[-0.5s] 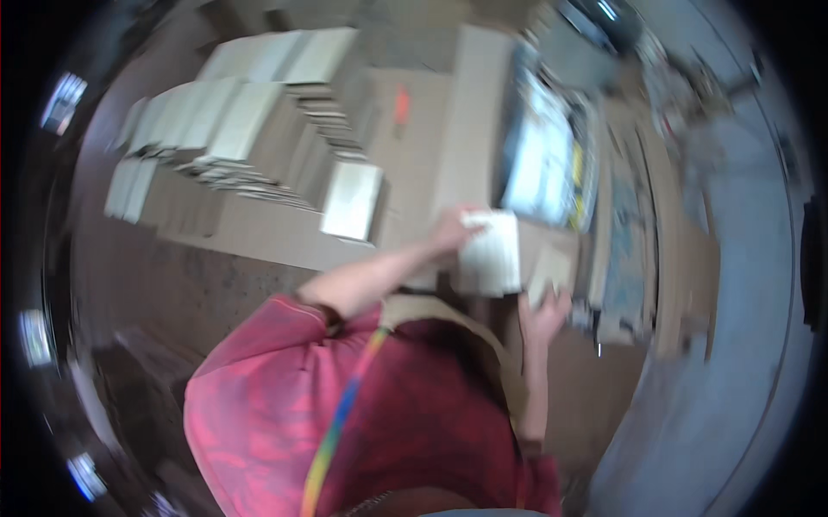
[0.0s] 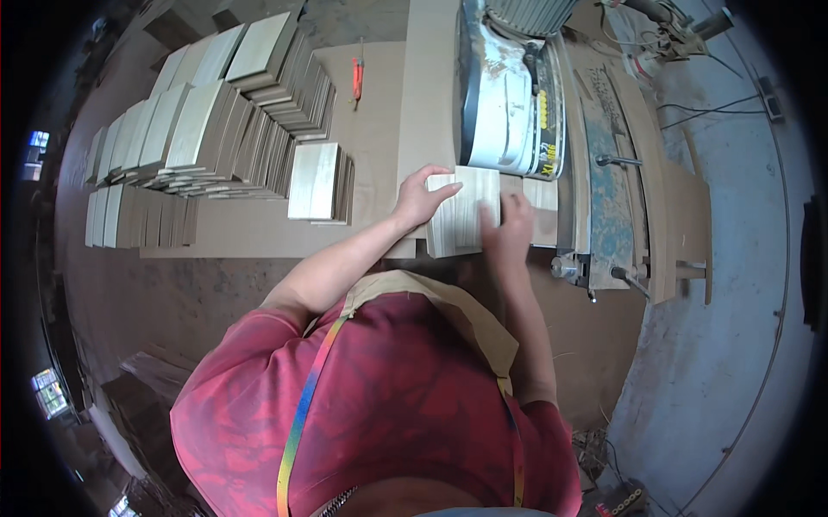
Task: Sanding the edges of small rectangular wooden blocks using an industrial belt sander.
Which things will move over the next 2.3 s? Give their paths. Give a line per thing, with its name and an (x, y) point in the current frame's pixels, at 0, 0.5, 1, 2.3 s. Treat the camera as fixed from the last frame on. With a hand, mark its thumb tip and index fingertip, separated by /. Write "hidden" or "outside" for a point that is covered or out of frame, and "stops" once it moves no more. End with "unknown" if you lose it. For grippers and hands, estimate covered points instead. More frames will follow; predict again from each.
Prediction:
stack of thin wooden blocks: (453, 213) (449, 213) (449, 218) (485, 218)
small rectangular wooden block: (477, 203) (539, 214) (544, 205) hidden
small rectangular wooden block: hidden hidden (487, 212) (555, 210)
left hand: (452, 190)/(448, 177) (438, 194)/(444, 177) (452, 189)/(449, 177) (477, 201)/(472, 178)
right hand: (493, 207)/(511, 191) (520, 227)/(538, 215) (469, 239)/(498, 214) (542, 220)/(558, 209)

